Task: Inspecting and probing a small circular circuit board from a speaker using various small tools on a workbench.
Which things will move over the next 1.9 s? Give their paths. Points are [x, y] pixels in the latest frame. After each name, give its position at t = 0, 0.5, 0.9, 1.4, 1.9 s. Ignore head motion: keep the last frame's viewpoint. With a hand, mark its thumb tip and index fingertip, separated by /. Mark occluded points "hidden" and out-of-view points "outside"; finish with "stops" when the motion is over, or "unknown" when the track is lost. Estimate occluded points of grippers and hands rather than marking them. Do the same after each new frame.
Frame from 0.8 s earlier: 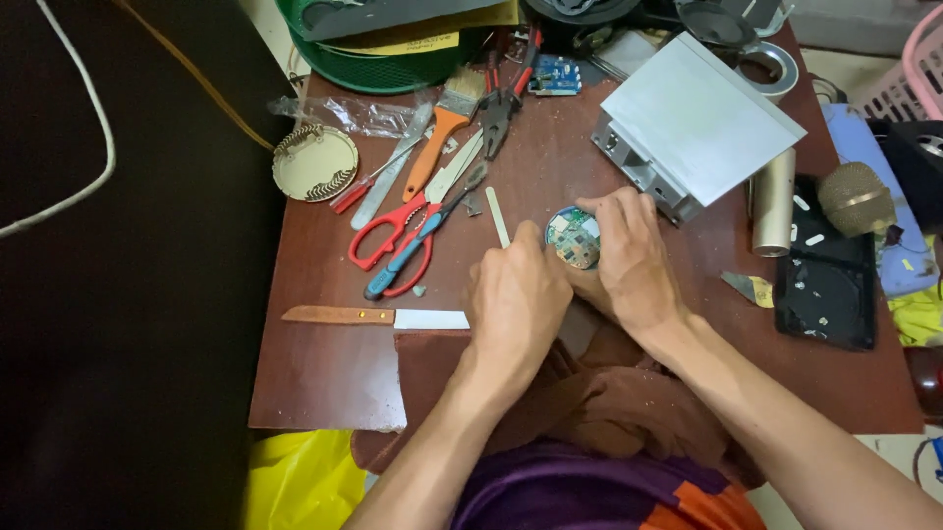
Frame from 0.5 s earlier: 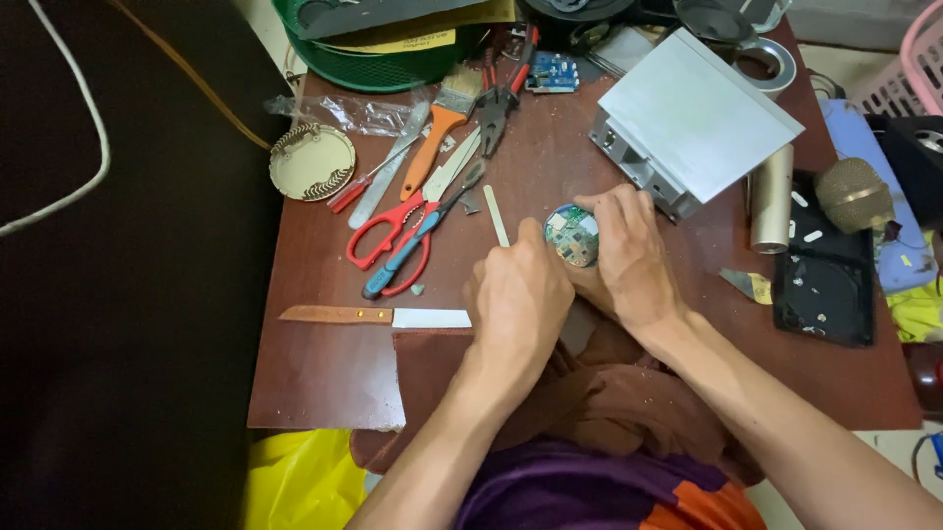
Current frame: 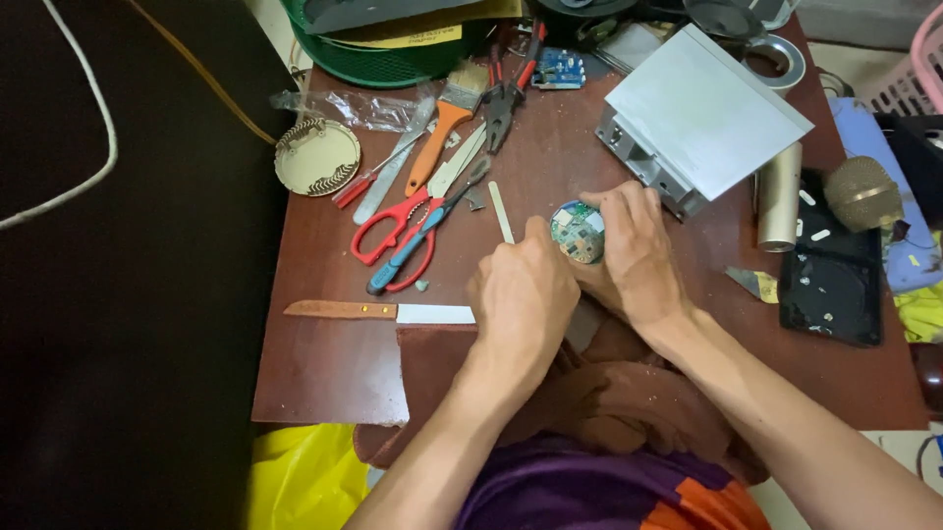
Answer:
left hand: [551, 259]/[539, 260] [552, 254]/[540, 259] [549, 250]/[539, 254] [540, 244]/[528, 253] [553, 238]/[551, 244]
right hand: [580, 232]/[586, 208] [585, 231]/[583, 207] [597, 223]/[581, 201] [554, 247]/[583, 193] [559, 249]/[576, 256]

